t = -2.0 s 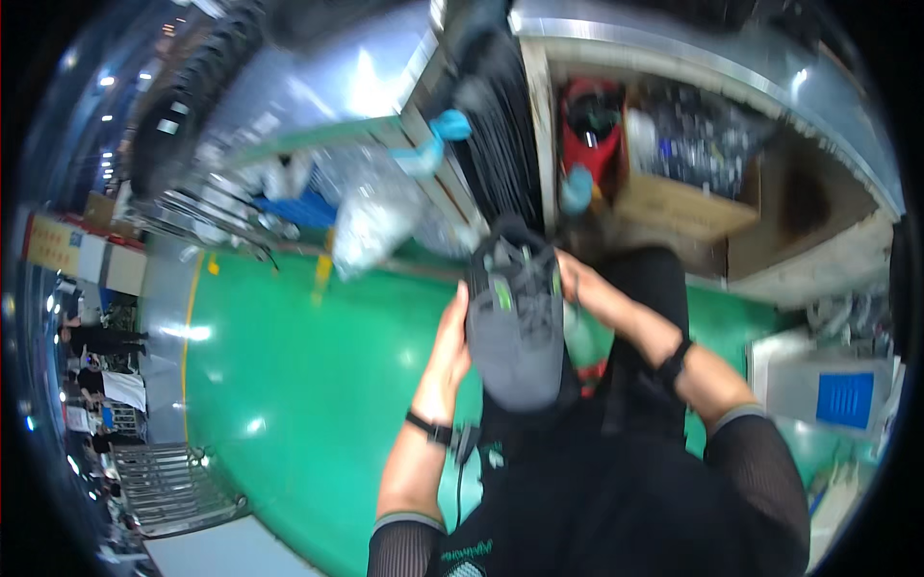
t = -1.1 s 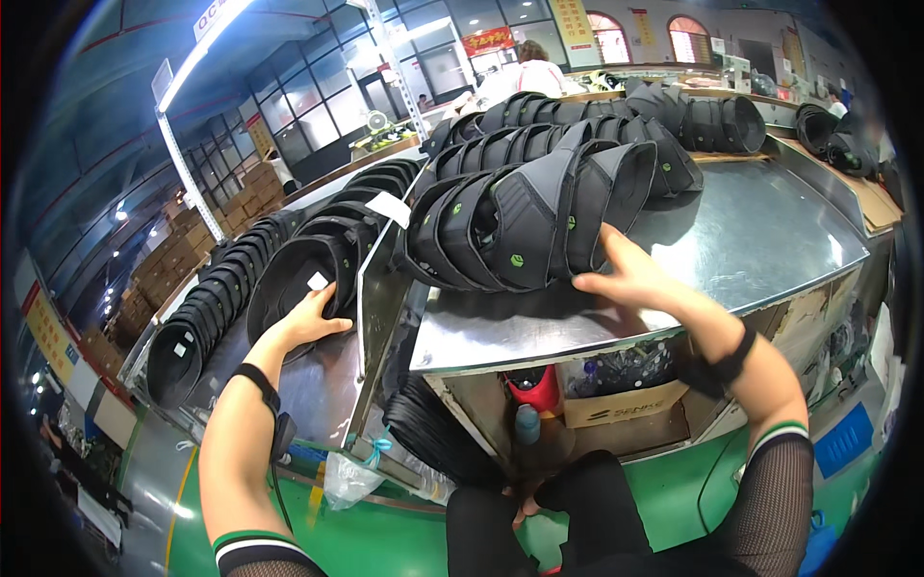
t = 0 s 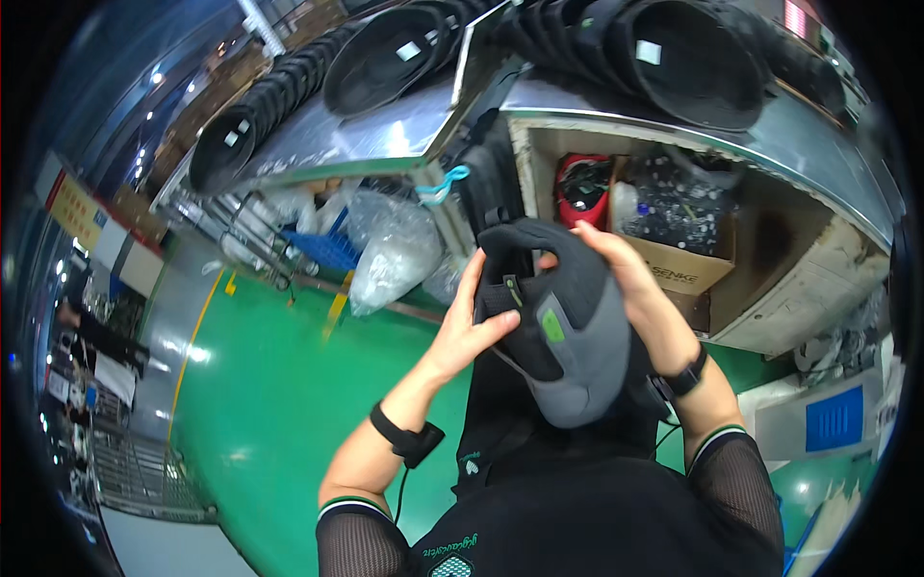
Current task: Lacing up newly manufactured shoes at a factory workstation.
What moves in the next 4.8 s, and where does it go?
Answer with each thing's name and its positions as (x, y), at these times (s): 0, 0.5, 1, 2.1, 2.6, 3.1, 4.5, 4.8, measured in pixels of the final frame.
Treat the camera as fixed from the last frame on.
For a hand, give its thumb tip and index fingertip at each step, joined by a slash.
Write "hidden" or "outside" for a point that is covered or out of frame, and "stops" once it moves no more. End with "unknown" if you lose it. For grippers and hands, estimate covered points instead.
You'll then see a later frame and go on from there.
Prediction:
grey shoe upper with green accents: (556, 320) (490, 359) (483, 350) (490, 355) (490, 355) (493, 353) (483, 349) (493, 361)
grey shoelace: hidden hidden (481, 205) (441, 484) (530, 410) (511, 429) (495, 432) (502, 437)
left hand: (517, 322)/(483, 250) (478, 329)/(454, 316) (473, 319)/(450, 302) (305, 522)/(305, 520) (429, 363)/(431, 369) (492, 368)/(482, 363) (478, 365)/(478, 374) (493, 368)/(492, 358)
right hand: (585, 225)/(549, 247) (498, 299)/(509, 272) (511, 225)/(512, 221) unknown

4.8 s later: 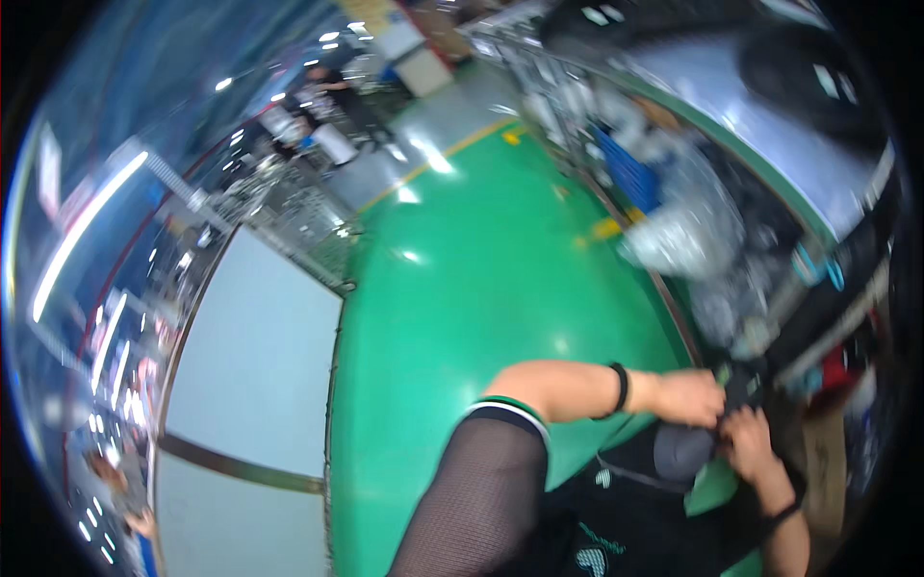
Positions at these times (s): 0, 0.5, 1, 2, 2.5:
grey shoe upper with green accents: (703, 421) (723, 406) (721, 408) (708, 415) (726, 401)
grey shoelace: (640, 477) (653, 474) (661, 477) (635, 474) hidden
left hand: (696, 425)/(704, 417) (710, 409)/(716, 398) (723, 400)/(722, 393) (650, 425)/(635, 429) (667, 478)/(692, 455)
right hand: (721, 452)/(725, 439) (738, 432)/(749, 421) (740, 421)/(741, 428) (676, 471)/(666, 468) unknown

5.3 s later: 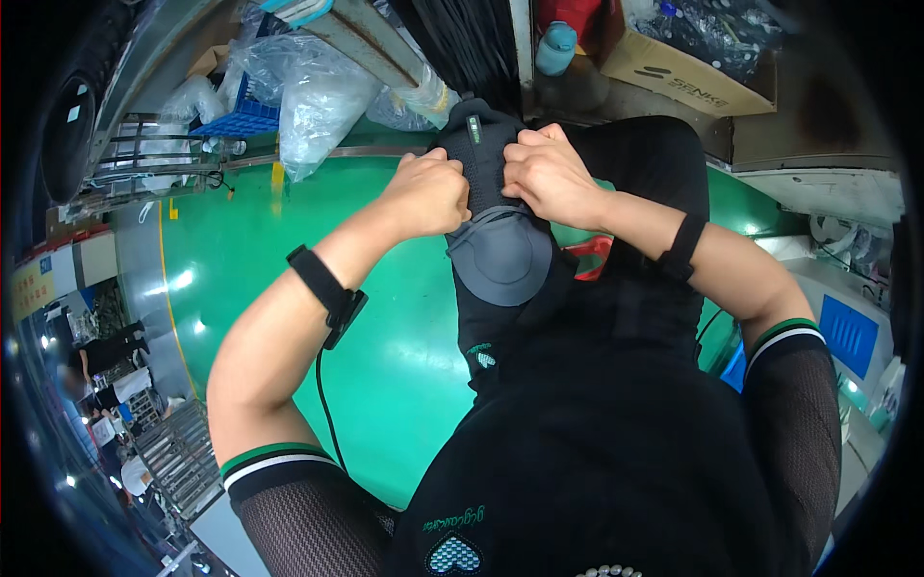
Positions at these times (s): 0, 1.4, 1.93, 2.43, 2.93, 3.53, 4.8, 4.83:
grey shoelace: (491, 219) (497, 210) (489, 213) (491, 212) (496, 211) (491, 211) (509, 206) (505, 207)
left hand: (463, 216)/(453, 207) (435, 198)/(431, 197) (444, 213)/(441, 217) (444, 215)/(440, 215) (453, 200)/(449, 197) (458, 185)/(456, 182) (461, 178)/(461, 171) (467, 180)/(468, 173)
right hand: (507, 194)/(518, 193) (540, 178)/(534, 180) (536, 191)/(536, 185) (551, 182)/(550, 176) (545, 180)/(534, 168) (511, 199)/(518, 203) (541, 232)/(535, 230) (538, 231)/(532, 229)

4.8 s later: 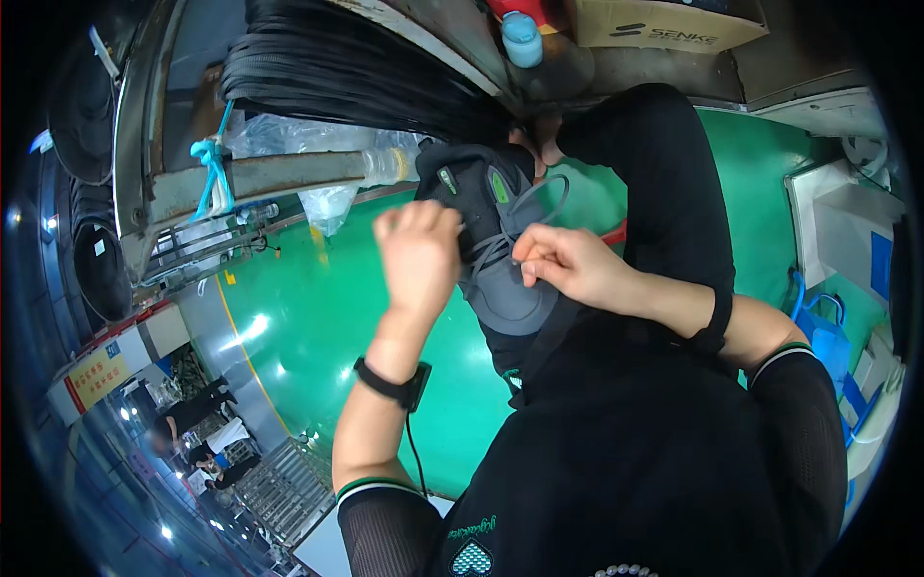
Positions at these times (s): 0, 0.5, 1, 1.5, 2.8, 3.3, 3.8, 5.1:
left hand: (455, 229)/(454, 224) (481, 228)/(478, 202) (467, 225)/(466, 218) (468, 205)/(465, 200) (454, 209)/(444, 204) (475, 221)/(471, 211) (479, 211)/(471, 206) (460, 202)/(454, 201)
right hand: (530, 266)/(524, 265) (530, 213)/(528, 212) (521, 219)/(520, 218) (515, 209)/(515, 202) (530, 211)/(531, 203) (527, 212)/(529, 203) (525, 214)/(527, 208) (495, 202)/(494, 200)

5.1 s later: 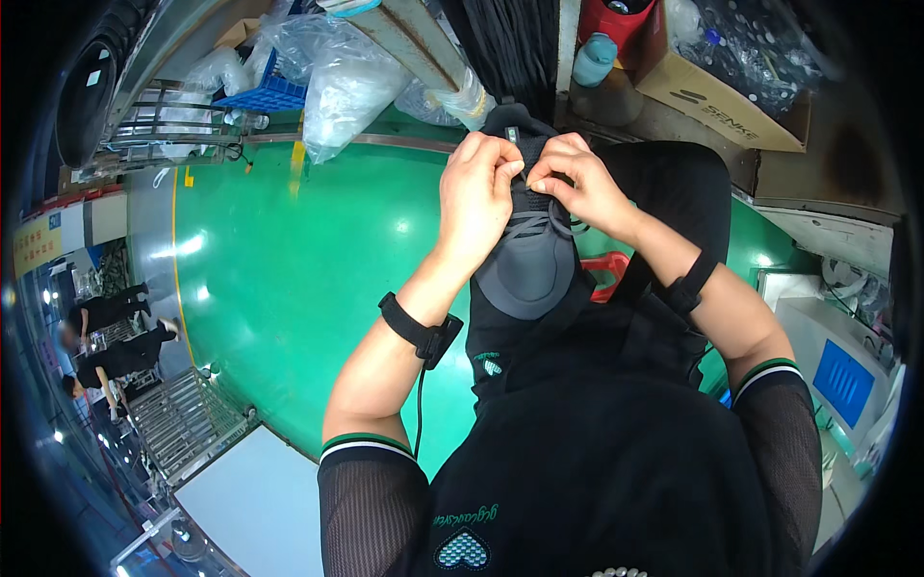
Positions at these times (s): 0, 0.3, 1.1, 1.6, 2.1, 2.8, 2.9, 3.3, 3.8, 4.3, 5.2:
grey shoelace: (530, 221) (524, 215) (529, 199) (515, 209) (522, 212) (506, 215) (505, 215) (546, 207) (528, 211) (518, 214) (519, 215)
left hand: (513, 167)/(509, 164) (498, 212)/(494, 204) (470, 179)/(469, 180) (314, 244)/(312, 233) (484, 213)/(481, 209) (472, 213)/(461, 211) (471, 211)/(461, 208) (489, 205)/(475, 200) (286, 257)/(291, 251) (458, 195)/(454, 193) (457, 196)/(456, 192)
right hand: (539, 183)/(539, 180) (540, 189)/(534, 172) (658, 118)/(644, 116) (704, 156)/(693, 159) (535, 226)/(558, 211) (527, 231)/(551, 215) (528, 230)/(550, 214) (804, 200)/(803, 197) (549, 205)/(574, 199) (576, 177)/(568, 174) (569, 186)/(573, 188)

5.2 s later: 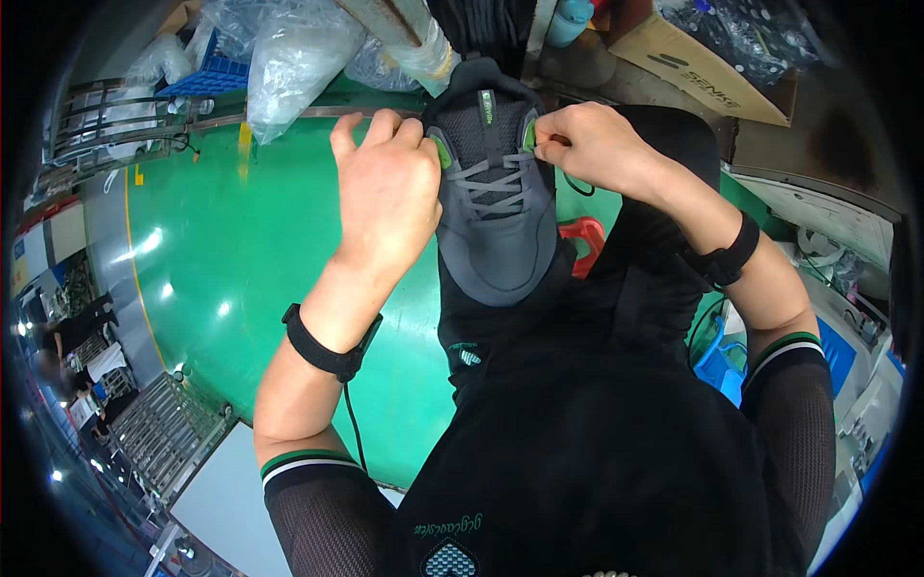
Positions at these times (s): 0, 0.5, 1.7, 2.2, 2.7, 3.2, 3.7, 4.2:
left hand: (419, 169)/(418, 166) (424, 165)/(420, 160) (443, 173)/(433, 146) (435, 172)/(425, 146) (436, 210)/(424, 166) (286, 188)/(299, 194) (434, 146)/(429, 153) (434, 154)/(428, 158)
right hand: (548, 153)/(553, 155) (551, 137)/(535, 116) (507, 142)/(512, 147) (448, 167)/(443, 157) (566, 227)/(567, 233) (686, 126)/(671, 117) (548, 138)/(554, 134) (535, 131)/(531, 111)

